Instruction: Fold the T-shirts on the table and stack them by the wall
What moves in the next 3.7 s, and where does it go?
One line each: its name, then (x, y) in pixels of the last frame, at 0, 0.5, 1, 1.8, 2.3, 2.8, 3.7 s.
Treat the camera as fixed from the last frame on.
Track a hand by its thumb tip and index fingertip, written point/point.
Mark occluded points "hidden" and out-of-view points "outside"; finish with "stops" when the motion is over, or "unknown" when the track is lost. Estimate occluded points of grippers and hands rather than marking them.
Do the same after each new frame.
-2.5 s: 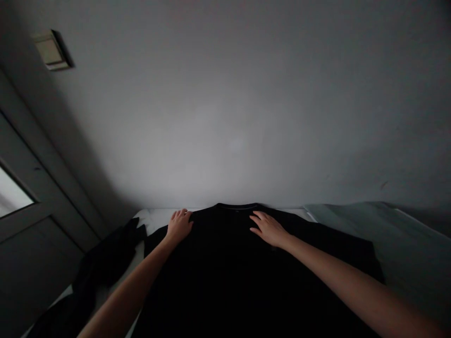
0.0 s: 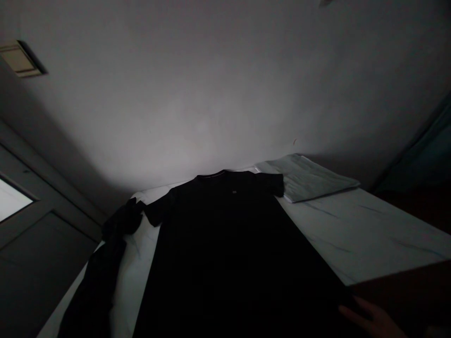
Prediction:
black T-shirt with small chest logo: (229, 253) (228, 246) (228, 246) (216, 219) (219, 227) (224, 225) (227, 225)

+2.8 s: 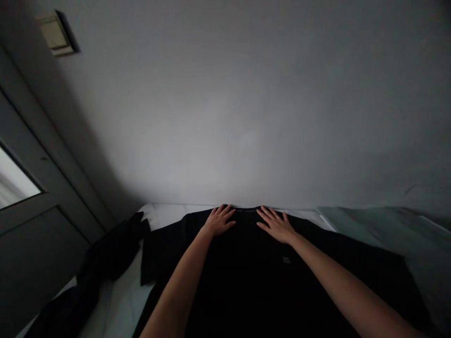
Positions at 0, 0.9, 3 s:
black T-shirt with small chest logo: (250, 291) (254, 293) (254, 330)
left hand: (236, 223)/(236, 211) (197, 232)/(197, 219) outside
right hand: (257, 223)/(257, 211) (208, 221)/(210, 210) (165, 245)/(172, 230)

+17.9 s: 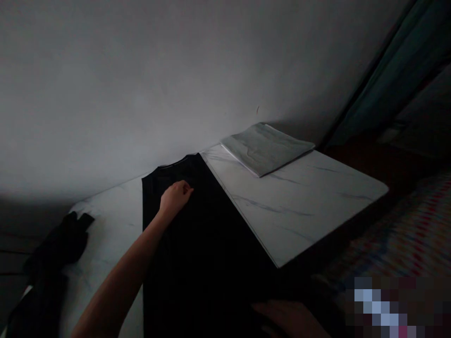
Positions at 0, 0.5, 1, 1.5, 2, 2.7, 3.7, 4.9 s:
black T-shirt with small chest logo: (197, 244) (196, 251) (200, 249) (199, 252) (194, 243) (190, 212) stops
left hand: (191, 191)/(188, 192) (247, 325)/(243, 312) (256, 296)/(256, 300) (255, 304)/(257, 318) (215, 285)/(220, 273) (176, 180)/(169, 179) (184, 193)/(184, 184) (197, 178)/(192, 170)

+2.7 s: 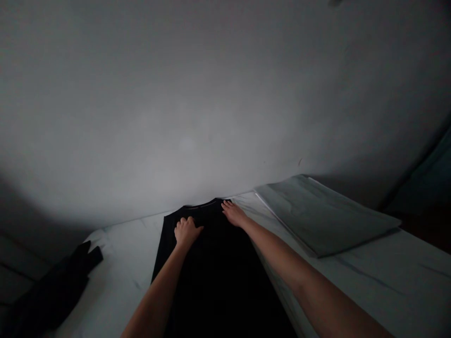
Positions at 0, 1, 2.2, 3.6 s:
black T-shirt with small chest logo: (211, 282) (214, 290) (211, 281) (214, 284)
left hand: (201, 227)/(193, 222) (209, 251)/(211, 237) (226, 229)/(221, 217) (228, 227)/(228, 215)

